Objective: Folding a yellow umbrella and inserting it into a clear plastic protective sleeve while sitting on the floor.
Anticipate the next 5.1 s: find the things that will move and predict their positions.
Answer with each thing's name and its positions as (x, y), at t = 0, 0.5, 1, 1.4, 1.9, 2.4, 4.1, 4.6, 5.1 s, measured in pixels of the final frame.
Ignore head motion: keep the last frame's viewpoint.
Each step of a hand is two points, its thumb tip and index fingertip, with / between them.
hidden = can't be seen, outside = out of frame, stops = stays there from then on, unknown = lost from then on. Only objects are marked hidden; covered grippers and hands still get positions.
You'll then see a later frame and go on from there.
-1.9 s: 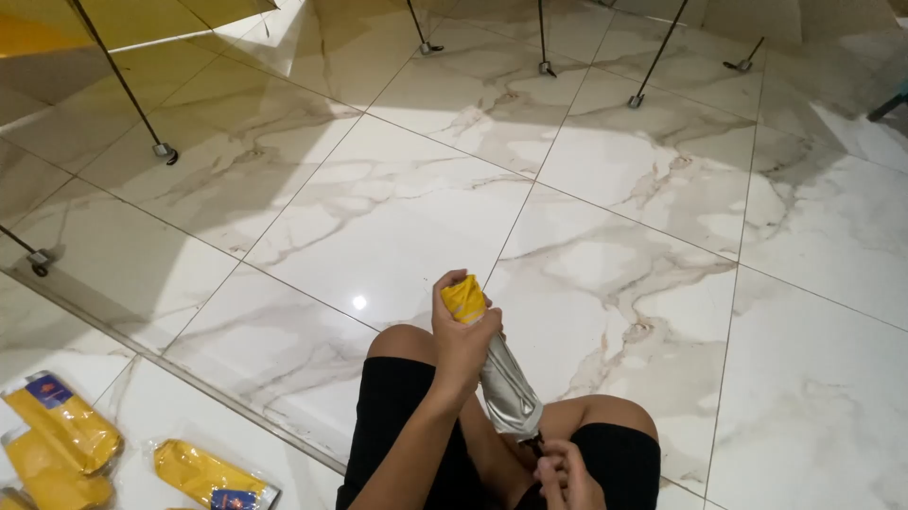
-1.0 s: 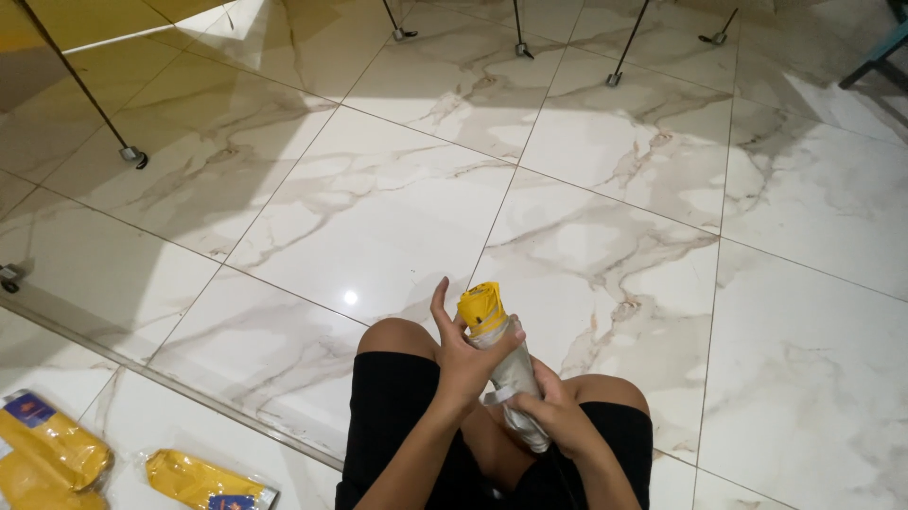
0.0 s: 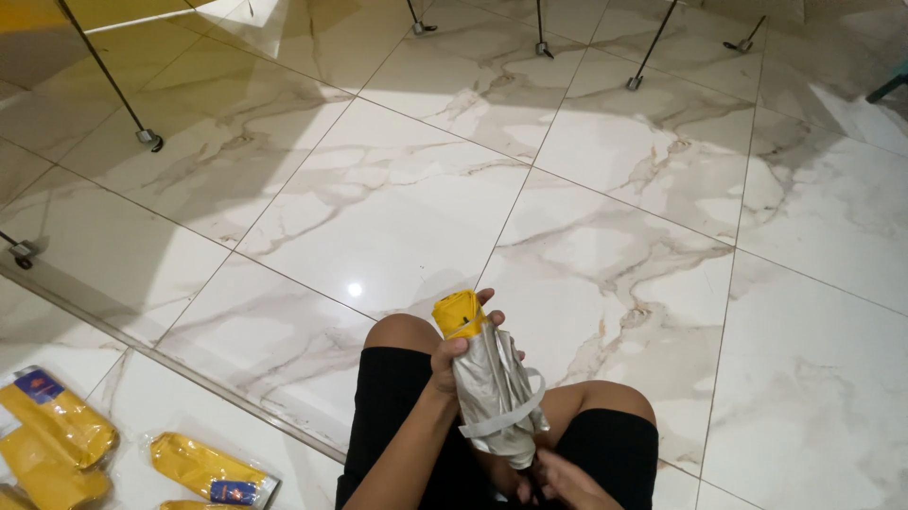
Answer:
yellow and silver folding umbrella: (491, 382) (525, 391) (512, 394) (529, 393) (523, 402) (520, 409) (493, 379) (510, 406) (511, 412)
left hand: (466, 343)/(490, 295) (504, 340)/(502, 327) (494, 363)/(511, 349) (503, 361)/(516, 347) (506, 412)/(533, 405) (507, 402)/(538, 395) (482, 345)/(501, 325) (491, 383)/(532, 321) (485, 399)/(531, 341)
right hand: (547, 467)/(512, 458) (536, 426)/(533, 443) (577, 430)/(574, 408) (592, 359)/(589, 353) (608, 360)/(622, 371) (560, 399)/(591, 407) unknown

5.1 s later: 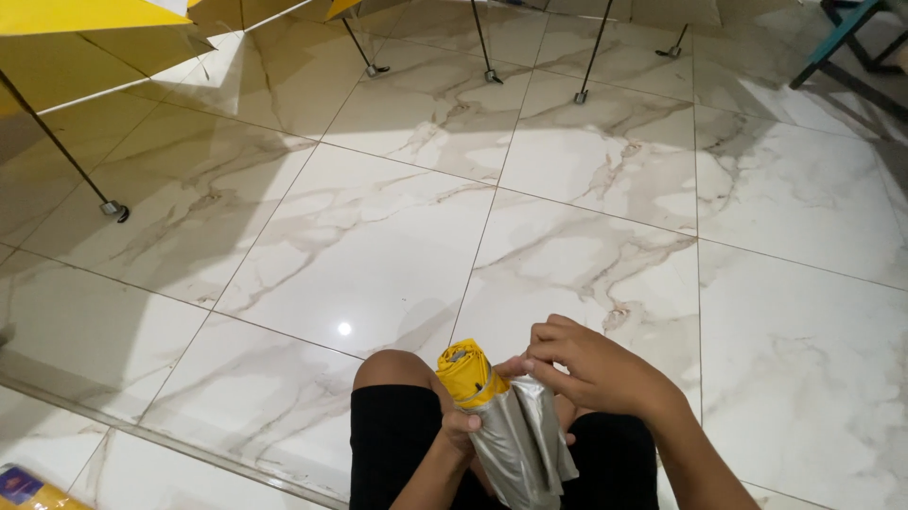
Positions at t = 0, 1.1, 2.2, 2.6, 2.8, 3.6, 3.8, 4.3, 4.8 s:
yellow and silver folding umbrella: (504, 429) (483, 392) (500, 376) (542, 399) (574, 408) (626, 440) (632, 443) (619, 435) (607, 426)
left hand: (477, 421)/(514, 357) (474, 355)/(475, 324) (503, 328)/(494, 330) (552, 364)/(548, 352) (589, 361)/(587, 360) (663, 420)/(653, 406) (668, 426)/(662, 412) (642, 409)/(638, 386) (617, 387)/(608, 383)
right hand: (524, 365)/(531, 380) (537, 474)/outside (551, 458)/(539, 461) (577, 491)/outside (599, 481)/outside (634, 427)/(619, 425) (635, 426)/(626, 415) (662, 413)/(658, 411) (627, 435)/(630, 432)

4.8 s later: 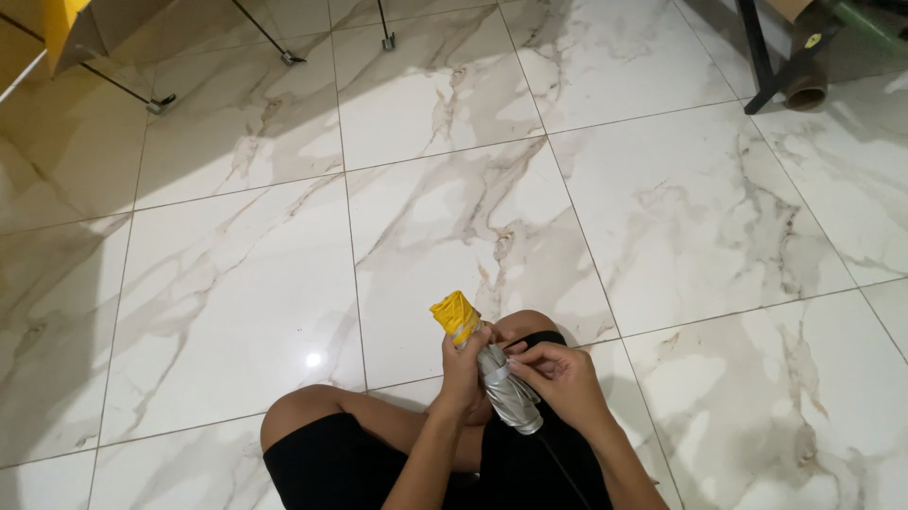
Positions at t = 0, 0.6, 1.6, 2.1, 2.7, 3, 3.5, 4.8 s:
yellow and silver folding umbrella: (492, 368) (487, 366) (476, 368) (452, 352) (425, 345) (412, 340) (399, 347) (402, 350)
left hand: (490, 327)/(483, 326) (485, 324)/(477, 327) (474, 329)/(463, 329) (434, 306)/(423, 308) (412, 303)/(371, 286) (385, 300)/(339, 282) (386, 314)/(319, 273) (378, 311)/(323, 267)
right hand: (510, 368)/(512, 364) (503, 376)/(509, 379) (494, 378)/(494, 376) (477, 402)/(501, 355) (488, 425)/(487, 426) (495, 425)/(484, 422) (492, 432)/(480, 446) (503, 441)/(492, 455)

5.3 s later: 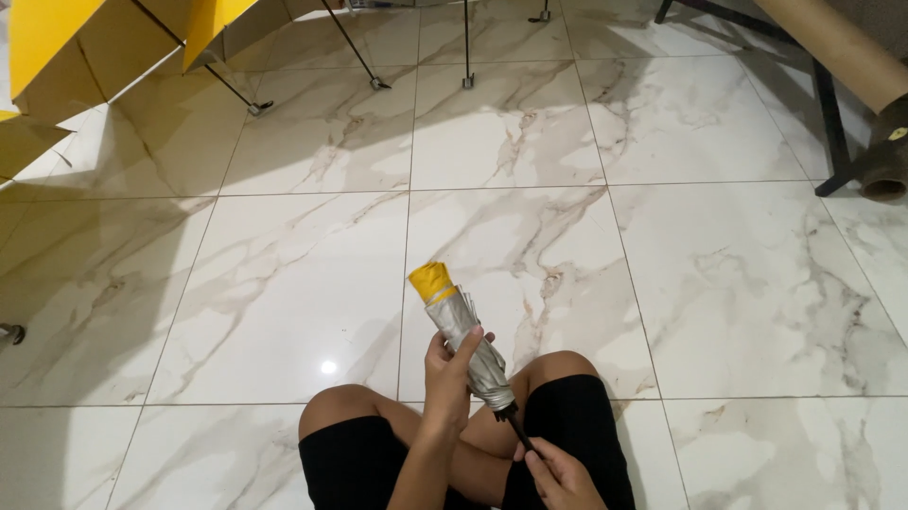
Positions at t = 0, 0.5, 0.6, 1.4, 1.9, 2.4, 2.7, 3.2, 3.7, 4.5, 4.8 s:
yellow and silver folding umbrella: (467, 341) (461, 349) (464, 350) (471, 356) (469, 363) (467, 411) (454, 388) (443, 360) (432, 350) (425, 353) (424, 353)
left hand: (476, 328)/(467, 321) (474, 327)/(471, 327) (475, 330)/(474, 328) (460, 323)/(460, 314) (490, 345)/(462, 320) (461, 366)/(433, 321) (443, 347)/(374, 321) (435, 326)/(425, 299) (422, 328)/(425, 321) (396, 332)/(412, 325) (419, 329)/(415, 322)
right hand: (528, 449)/(513, 463) (535, 452)/(525, 477) (537, 455)/(528, 479) (509, 428)/(518, 393) (509, 419)/(493, 408) (520, 456)/(490, 502) (504, 456)/(503, 435) (487, 436)/(487, 400) (477, 399)/(477, 388) (470, 395)/(469, 388) (467, 383)/(468, 377)

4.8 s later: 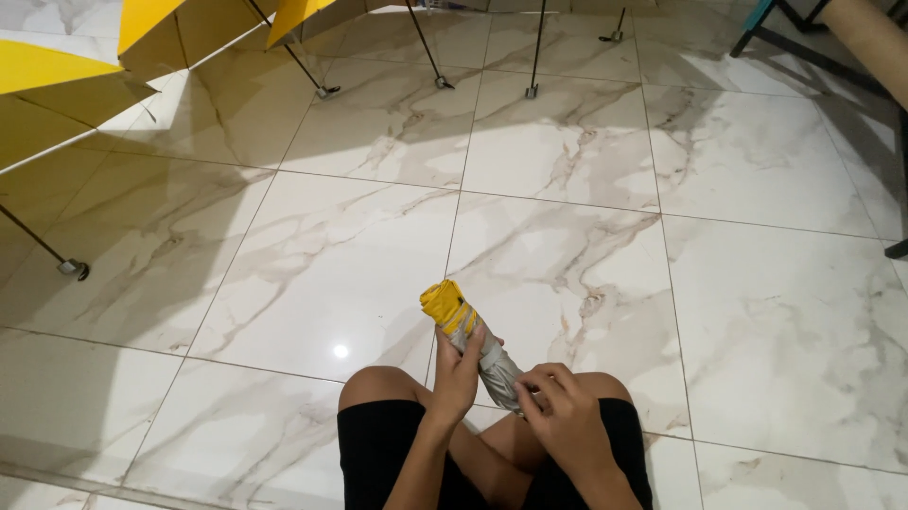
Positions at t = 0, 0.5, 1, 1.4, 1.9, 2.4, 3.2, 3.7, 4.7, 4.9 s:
yellow and silver folding umbrella: (480, 350) (455, 353) (447, 357) (449, 360) (459, 376) (460, 376) (460, 371) (456, 370) (451, 374) (441, 361)
left hand: (478, 326)/(472, 318) (443, 309)/(428, 310) (444, 324)/(439, 317) (453, 323)/(445, 319) (467, 340)/(459, 334) (468, 342)/(460, 336) (473, 340)/(462, 334) (472, 335)/(458, 333) (445, 326)/(394, 279) (427, 306)/(383, 292)
right hand: (520, 386)/(521, 381) (515, 427)/(519, 414) (510, 433)/(515, 461) (507, 413)/(507, 388) (498, 372)/(499, 375) (497, 382)/(499, 382) (485, 385)/(489, 383) (481, 398)/(479, 376) (509, 446)/(502, 453) (518, 437)/(512, 433)

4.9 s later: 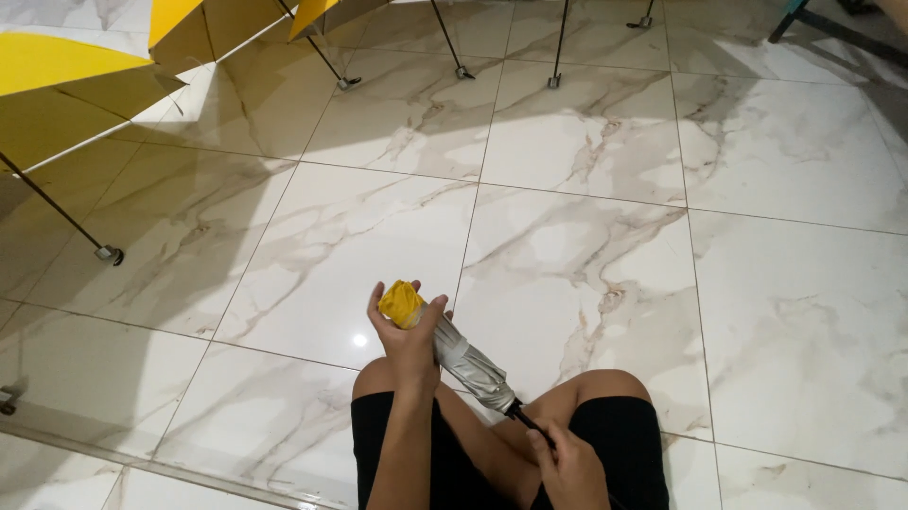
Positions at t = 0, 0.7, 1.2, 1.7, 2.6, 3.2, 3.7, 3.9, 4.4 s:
yellow and silver folding umbrella: (453, 353) (388, 354) (367, 373) (406, 369) (432, 368) (445, 375) (439, 371) (449, 374) (448, 374)
left hand: (439, 297)/(396, 283) (343, 315)/(307, 320) (320, 348)/(291, 360) (354, 346)/(324, 359) (385, 344)/(353, 352) (397, 346)/(365, 351) (395, 345)/(362, 350) (401, 345)/(368, 349) (405, 346)/(372, 350)
right hand: (529, 431)/(523, 427) (586, 444)/(582, 450) (770, 376)/(712, 323) (613, 369)/(602, 368) (592, 377)/(590, 381) (670, 358)/(621, 330) (685, 361)/(630, 334) (679, 359)/(624, 326) (655, 360)/(617, 327)

